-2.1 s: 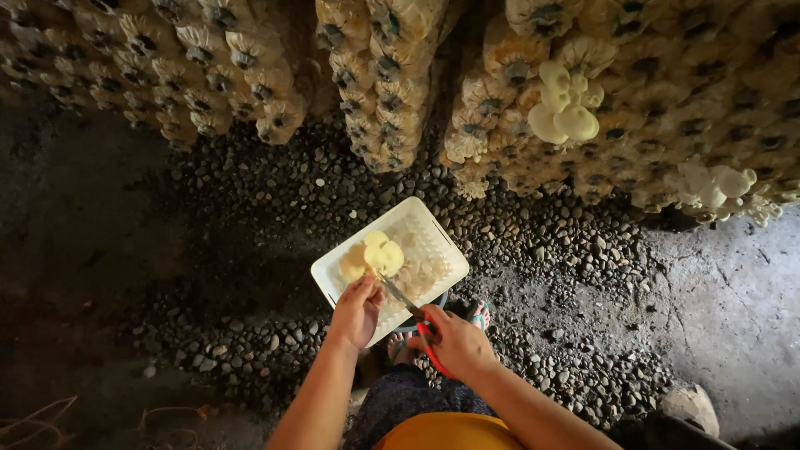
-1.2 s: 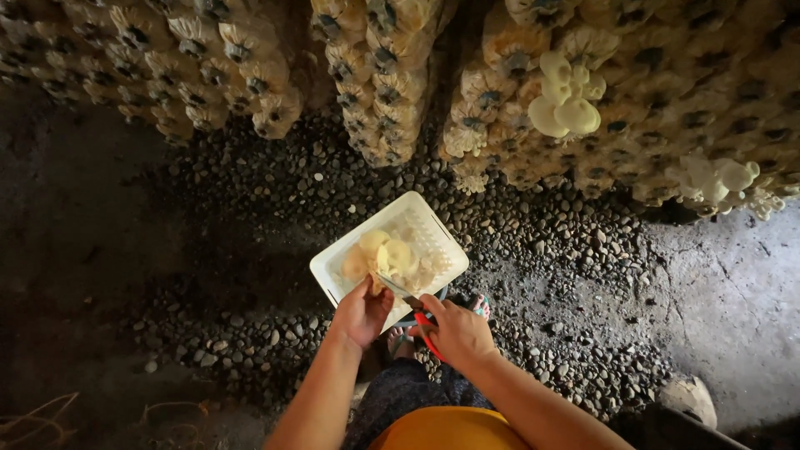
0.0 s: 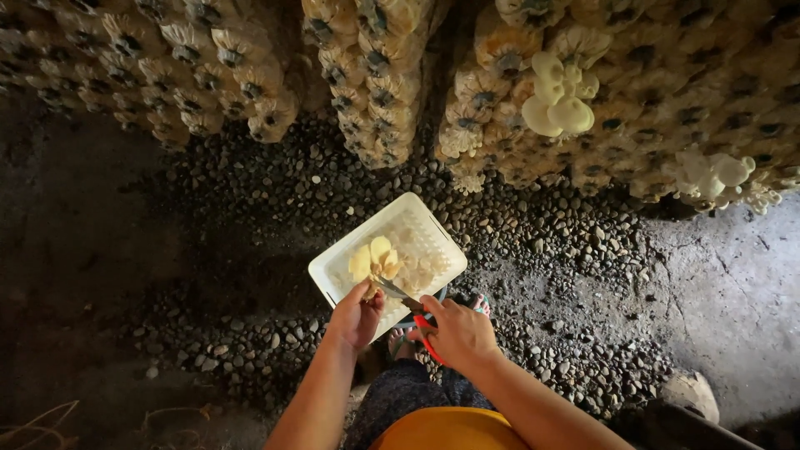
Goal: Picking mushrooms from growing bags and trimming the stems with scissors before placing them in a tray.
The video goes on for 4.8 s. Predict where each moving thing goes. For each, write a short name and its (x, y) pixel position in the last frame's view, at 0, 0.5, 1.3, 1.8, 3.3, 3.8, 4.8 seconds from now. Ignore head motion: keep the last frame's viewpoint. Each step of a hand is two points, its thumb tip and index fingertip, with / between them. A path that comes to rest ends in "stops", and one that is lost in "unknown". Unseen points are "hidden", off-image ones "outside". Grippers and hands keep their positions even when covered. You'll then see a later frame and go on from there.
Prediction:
red-handled scissors: (415, 307) (415, 309) (413, 311) (397, 319) (401, 312) (428, 315) (422, 300)
pale yellow oyster mushroom cluster: (374, 262) (377, 261) (378, 264) (385, 262) (385, 241) (376, 257) (383, 256)
left hand: (369, 281)/(375, 281) (368, 281)/(373, 280) (368, 281)/(374, 283) (383, 279)/(390, 280) (382, 257)/(386, 264) (372, 272)/(369, 282) (375, 267)/(373, 273)
right hand: (410, 329)/(426, 302) (420, 330)/(423, 312) (423, 332)/(425, 310) (411, 355)/(409, 325) (415, 352)/(409, 305) (429, 340)/(428, 308) (424, 327)/(417, 299)

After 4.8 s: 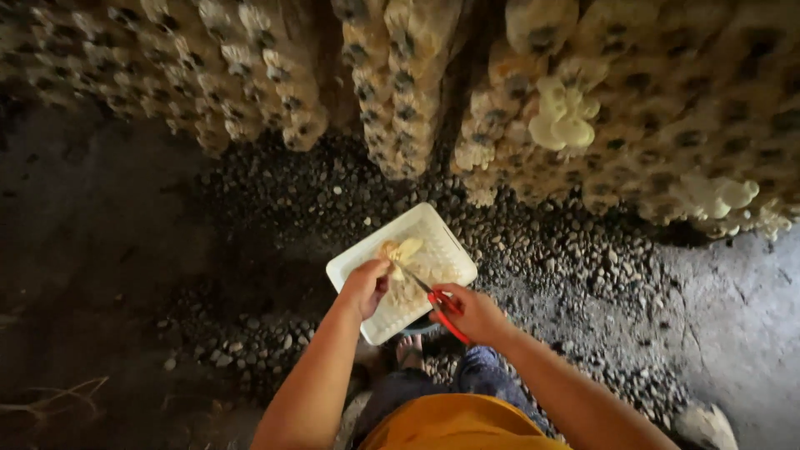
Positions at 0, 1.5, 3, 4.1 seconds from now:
red-handled scissors: (432, 295) (432, 325) (425, 330) (424, 327)
pale yellow oyster mushroom cluster: (398, 255) (399, 277) (391, 267) (394, 273)
left hand: (390, 264)/(387, 270) (394, 277)/(392, 290) (382, 272)/(384, 269) (388, 279)/(391, 276)
right hand: (432, 320)/(428, 294) (428, 333)/(429, 328) (420, 342)/(423, 337) (420, 337)/(421, 337)

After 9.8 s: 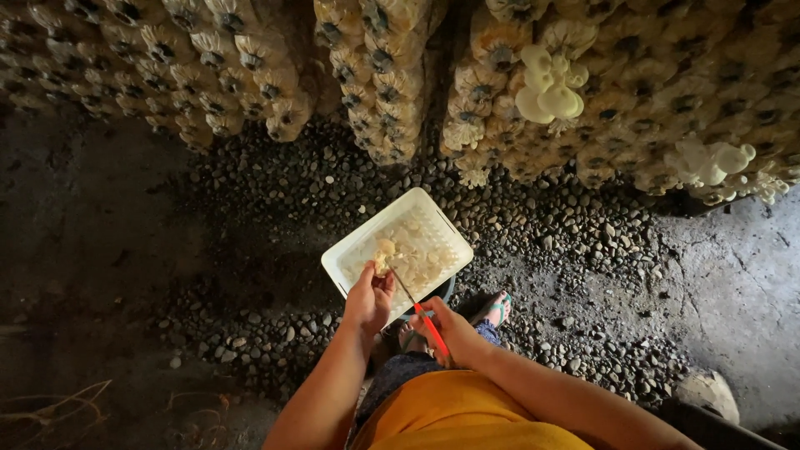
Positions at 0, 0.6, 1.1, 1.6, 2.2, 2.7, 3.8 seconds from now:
red-handled scissors: (419, 309) (418, 306) (418, 308) (417, 310) (416, 308) (416, 311) (426, 282)
left hand: (369, 264)/(378, 263) (373, 263)/(379, 264) (363, 261)/(373, 261) (367, 260)/(373, 262) (373, 261)/(377, 267) (366, 259)/(370, 268) (385, 270)/(375, 270)
right hand: (417, 319)/(418, 320) (411, 320)/(417, 317) (418, 320)/(421, 316) (414, 320)/(419, 319) (411, 322)/(417, 320) (411, 323)/(418, 322) (423, 279)/(431, 305)

